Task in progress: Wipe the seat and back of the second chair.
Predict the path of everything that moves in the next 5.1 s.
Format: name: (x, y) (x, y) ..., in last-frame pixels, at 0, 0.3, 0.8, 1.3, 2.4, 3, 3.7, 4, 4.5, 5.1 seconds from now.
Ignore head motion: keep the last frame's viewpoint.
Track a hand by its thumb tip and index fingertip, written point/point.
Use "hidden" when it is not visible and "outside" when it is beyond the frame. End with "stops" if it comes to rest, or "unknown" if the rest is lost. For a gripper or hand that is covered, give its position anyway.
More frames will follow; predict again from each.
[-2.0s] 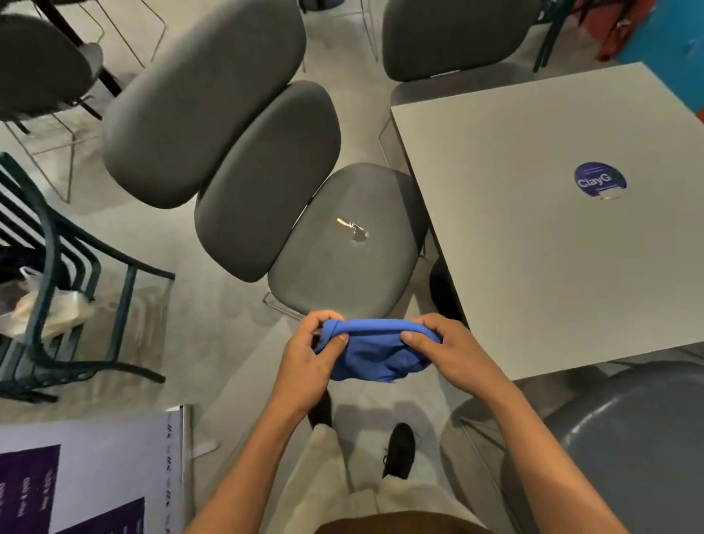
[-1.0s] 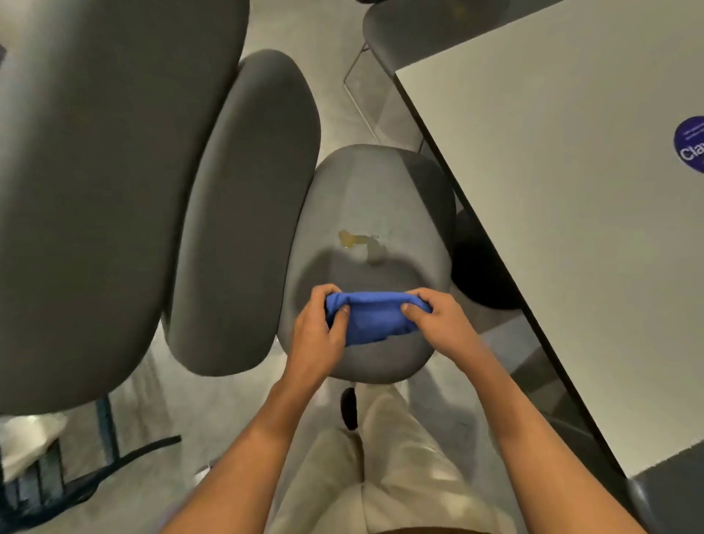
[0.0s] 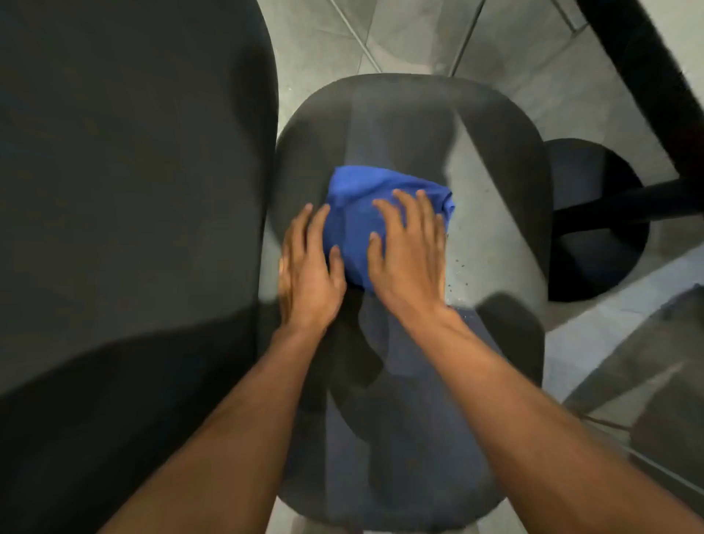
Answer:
blue cleaning cloth: (385, 224) (382, 216) (371, 144) (391, 212) (465, 223) (470, 194) (473, 212) (472, 218) (481, 194) (463, 148)
left hand: (333, 251)/(319, 212) (303, 288)/(288, 258) (304, 289)/(286, 259) (301, 288)/(285, 260) (303, 287)/(286, 259) (337, 231)/(318, 197) stops
right hand: (378, 239)/(383, 205) (353, 234)/(361, 194) (343, 167)/(351, 125) (360, 231)/(370, 187) (433, 230)/(454, 192) (428, 186)/(456, 147) (442, 201)/(470, 164) (440, 219)/(465, 186) (467, 171)/(472, 160) (439, 131)/(440, 122)

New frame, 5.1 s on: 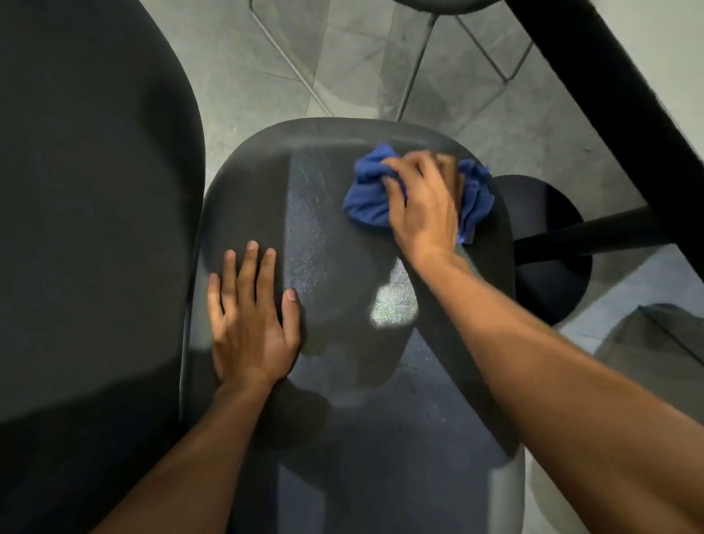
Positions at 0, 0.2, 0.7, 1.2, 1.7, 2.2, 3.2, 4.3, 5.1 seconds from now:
blue cleaning cloth: (418, 194) (424, 167) (455, 437) (434, 418) (402, 314) (389, 487) (255, 294) (274, 456) (269, 491)
left hand: (284, 289)/(259, 252) (284, 289)/(259, 252) (278, 309)/(257, 273) (257, 419)/(235, 378) (256, 417)/(232, 377) (247, 431)/(233, 388) (252, 477)/(238, 431) (248, 509)/(249, 487) (270, 525)/(269, 464)
right hand: (391, 176)/(391, 166) (404, 146)/(406, 137) (437, 427)/(435, 416) (413, 415)/(412, 412) (380, 297)/(382, 287) (354, 475)/(359, 466) (213, 294)/(221, 284) (273, 442)/(274, 399) (418, 490)/(424, 443)

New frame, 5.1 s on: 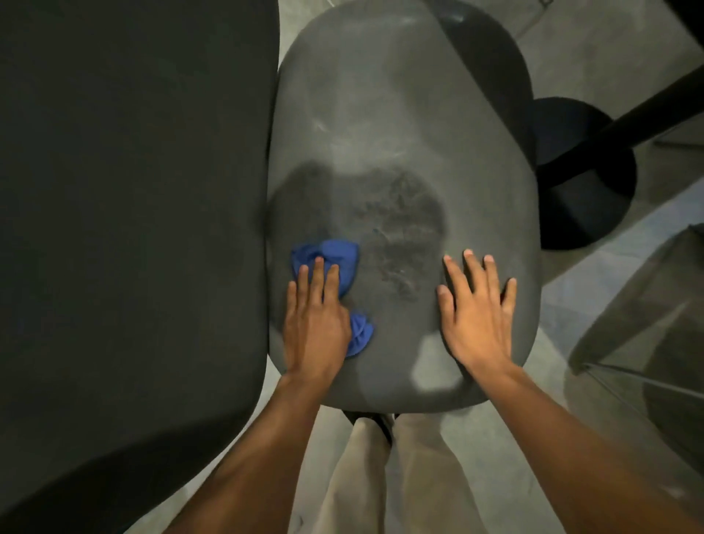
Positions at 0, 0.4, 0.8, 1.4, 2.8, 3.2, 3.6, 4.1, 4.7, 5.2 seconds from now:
blue cleaning cloth: (330, 288) (369, 232) (313, 248) (340, 324) (515, 332) (522, 209) (494, 347) (453, 316) (445, 333) (311, 344)
left hand: (331, 308)/(329, 274) (379, 269)/(375, 228) (328, 267)/(311, 231) (350, 347)/(337, 311) (360, 323)/(346, 297) (360, 319)/(345, 295) (362, 319)/(344, 294) (364, 322)/(350, 296) (457, 370)/(450, 329) (316, 383)/(306, 350)
right hand: (446, 287)/(452, 259) (451, 291)/(458, 261) (451, 289)/(459, 259) (460, 297)/(458, 264) (500, 342)/(511, 309) (518, 210)/(533, 186) (475, 363)/(482, 330) (430, 333)/(437, 290) (492, 319)/(485, 291) (468, 336)/(473, 298)

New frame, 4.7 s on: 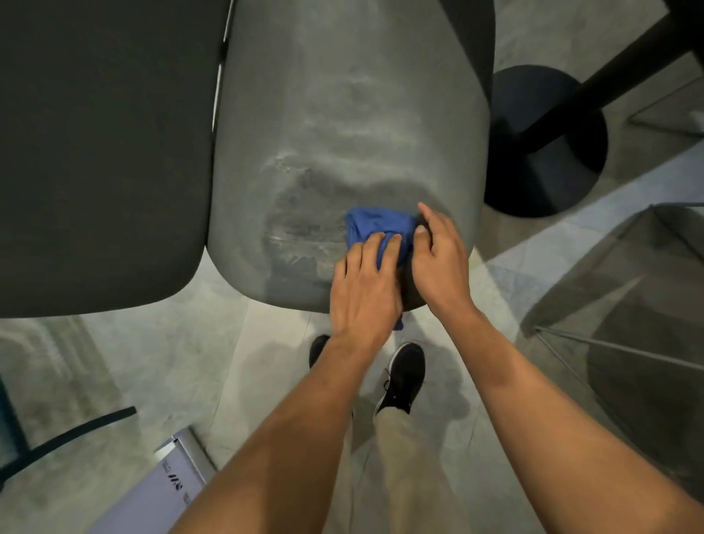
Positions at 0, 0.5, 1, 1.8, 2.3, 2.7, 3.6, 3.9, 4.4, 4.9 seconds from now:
blue cleaning cloth: (381, 244) (249, 243) (266, 257) (335, 333) hidden hidden hidden hidden hidden hidden
left hand: (389, 281)/(386, 240) (251, 281)/(244, 249) (275, 291)/(269, 256) (296, 331)/(316, 275) unknown
right hand: (423, 229)/(423, 206) (401, 247)/(412, 214) (400, 247)/(410, 215) (352, 293)/(334, 296) unknown

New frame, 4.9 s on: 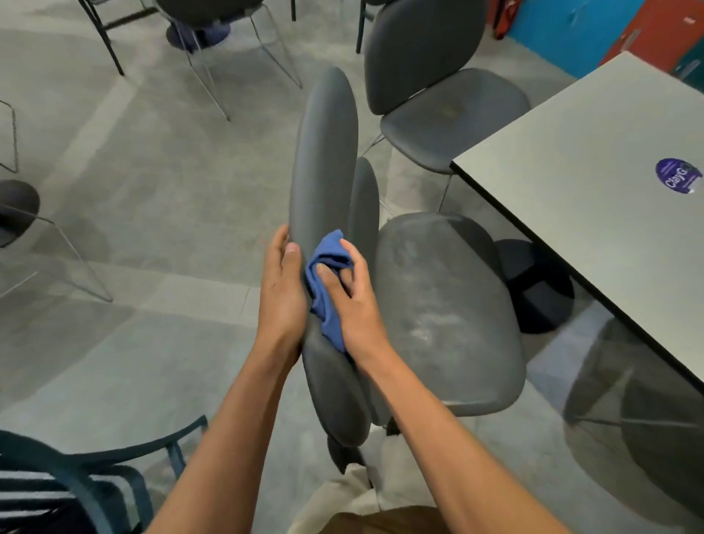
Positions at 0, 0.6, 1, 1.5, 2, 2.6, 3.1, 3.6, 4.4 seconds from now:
blue cleaning cloth: (329, 284) (327, 204) (315, 222) (321, 135) (331, 107) (342, 105) (346, 111) (350, 117) (353, 190)
left hand: (293, 247)/(294, 228) (294, 240)/(295, 220) (290, 243)/(309, 227) (305, 205)/(291, 189) (314, 135)/(306, 154) (310, 131)/(302, 145) (313, 116)/(301, 137) (316, 100)/(307, 122) (316, 101)/(304, 124)
right hand: (318, 271)/(338, 242) (315, 166)/(349, 170) (294, 187)/(316, 197) (312, 96)/(345, 117) (322, 71)/(344, 104) (337, 77)/(342, 91) unknown

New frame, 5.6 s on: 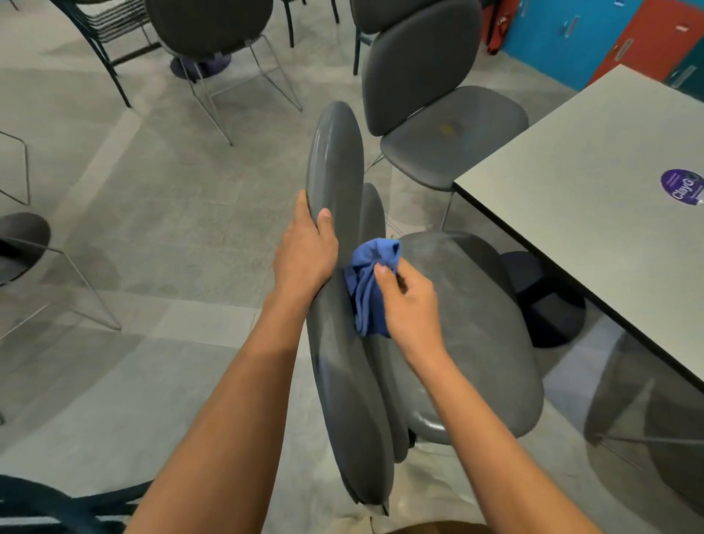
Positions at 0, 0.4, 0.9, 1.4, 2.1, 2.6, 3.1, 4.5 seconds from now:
blue cleaning cloth: (371, 282) (355, 294) (355, 229) (360, 187) (359, 239) (325, 324) (332, 377) (386, 427)
left hand: (323, 209)/(299, 190) (318, 203)/(294, 183) (316, 200)/(293, 181) (317, 186)/(300, 180) (316, 194)/(311, 193) (306, 246)/(323, 246) (288, 286)/(309, 270) (311, 277)/(324, 278)
right hand: (378, 270)/(369, 281) (341, 315)/(354, 345) (340, 236)/(327, 244) (346, 189)/(345, 196) (354, 254)/(353, 277) (314, 350)/(297, 319) (321, 432)/(304, 388) (373, 419)/(359, 423)

